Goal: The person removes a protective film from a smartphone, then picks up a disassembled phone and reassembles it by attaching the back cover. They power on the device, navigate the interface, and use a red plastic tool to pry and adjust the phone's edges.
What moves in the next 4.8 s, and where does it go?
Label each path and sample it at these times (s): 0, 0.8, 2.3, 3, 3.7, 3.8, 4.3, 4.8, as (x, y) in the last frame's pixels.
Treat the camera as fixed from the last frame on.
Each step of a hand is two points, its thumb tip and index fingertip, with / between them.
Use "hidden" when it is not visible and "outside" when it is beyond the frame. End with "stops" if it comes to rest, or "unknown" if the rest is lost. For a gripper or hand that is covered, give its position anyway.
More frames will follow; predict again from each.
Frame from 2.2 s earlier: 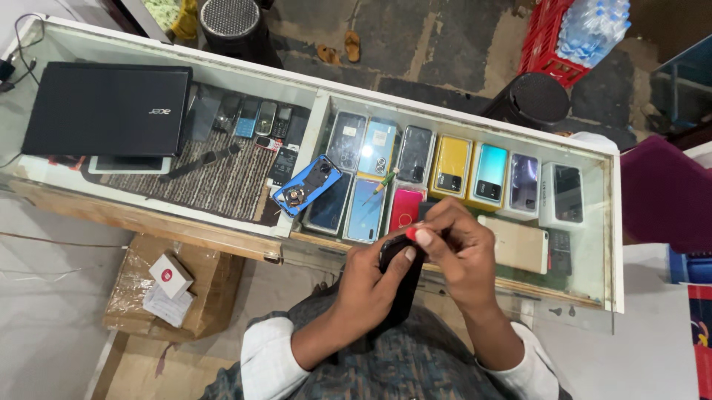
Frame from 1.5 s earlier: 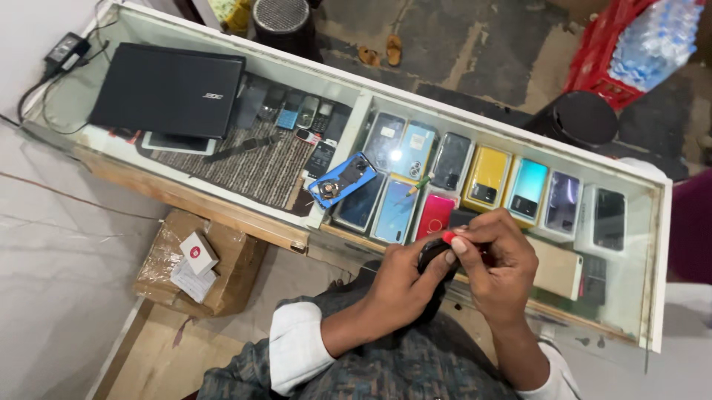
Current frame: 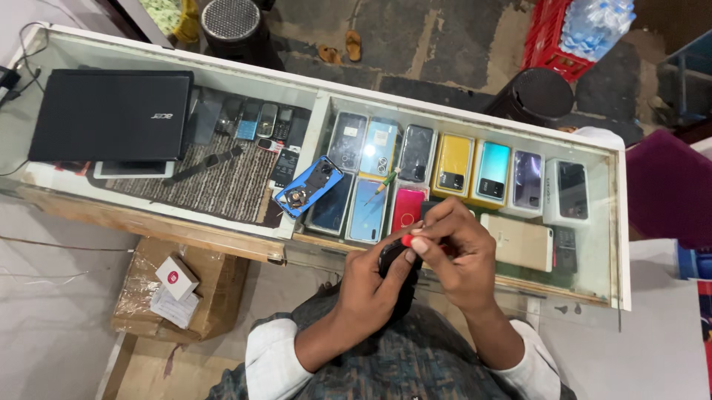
black smartphone: (398, 278) (405, 265) (427, 274) (416, 271) (421, 258) (425, 257) (419, 275) (422, 288)
red plastic pry tool: (414, 242) (430, 232) (498, 252) (436, 250) (452, 233) (458, 247) (522, 231) (460, 183)
left hand: (410, 251)/(415, 227) (418, 241)/(423, 218) (432, 260)/(453, 233) (433, 269)/(439, 231) (432, 261)/(440, 223) (433, 257)/(441, 222) (422, 239)/(449, 222) (433, 255)/(449, 241)
right hand: (417, 237)/(420, 236) (422, 227)/(426, 222) (506, 253)/(502, 239) (443, 252)/(445, 239) (451, 239)/(460, 226) (454, 238)/(463, 226) (527, 226)/(532, 213) (445, 186)/(441, 162)

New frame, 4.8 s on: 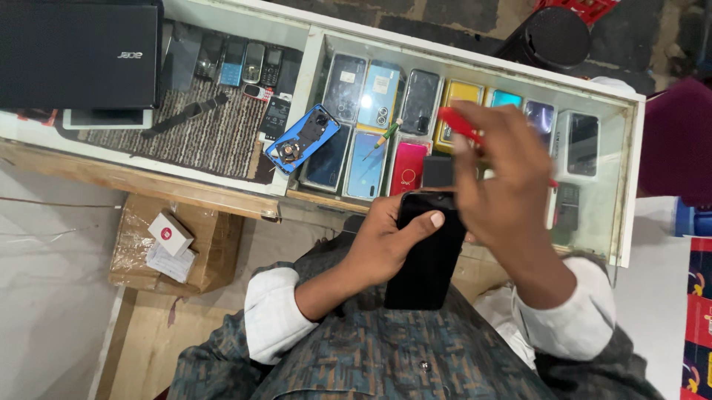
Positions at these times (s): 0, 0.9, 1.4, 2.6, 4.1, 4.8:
black smartphone: (426, 251) (417, 256) (424, 261) (419, 252) (387, 225) (328, 239)
red plastic pry tool: (478, 136) (542, 164) (534, 208) (453, 195) (443, 186) (433, 202)
left hand: (440, 216)/(457, 202) (425, 228)/(455, 200) (437, 233)/(466, 205) (441, 219)/(451, 212) (404, 187)/(420, 181) (335, 201)/(369, 197)
right hand: (460, 139)/(457, 110) (524, 176)/(542, 154) (533, 212)/(537, 201) (452, 193)/(448, 190) (420, 162)/(426, 160) (409, 181)/(411, 166)

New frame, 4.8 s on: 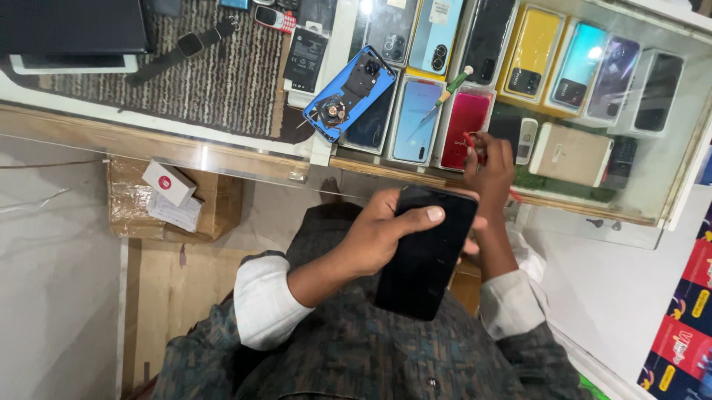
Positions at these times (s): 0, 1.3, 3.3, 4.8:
black smartphone: (425, 253) outside outside (475, 381)
red plastic pry tool: (487, 164) (478, 138) stops
left hand: (437, 212)/(469, 198) outside outside (487, 351)/(504, 312)
right hand: (473, 147)/(479, 130) outside outside (574, 270)/(575, 258)

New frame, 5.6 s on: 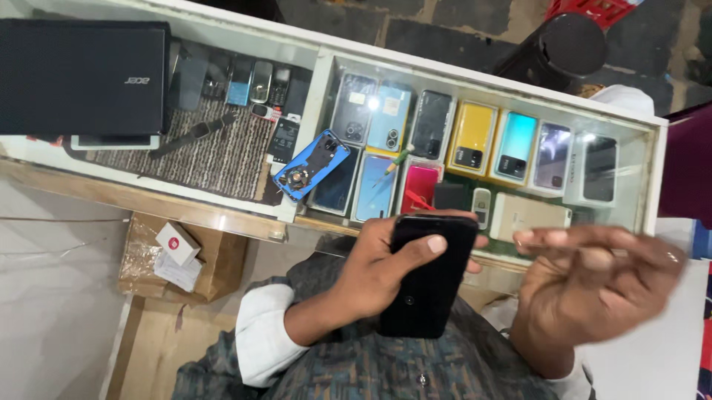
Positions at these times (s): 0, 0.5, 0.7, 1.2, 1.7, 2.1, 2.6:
black smartphone: (427, 277) (397, 261) (394, 271) (396, 279) (403, 275) (404, 276) (405, 281)
thin metal needle: hidden (496, 251) (494, 261) (481, 254) stops
left hand: (438, 240)/(468, 221) (414, 232)/(447, 219) (413, 237)/(452, 221) (415, 245)/(448, 229) (422, 241)/(455, 223) (424, 243)/(457, 223) (426, 246)/(454, 241)
right hand: (594, 247)/(619, 241) (501, 242)/(524, 241) (493, 242)/(517, 245) (480, 243)/(505, 245) (481, 231)/(504, 235) (479, 236)/(498, 236) (484, 232)/(498, 237)

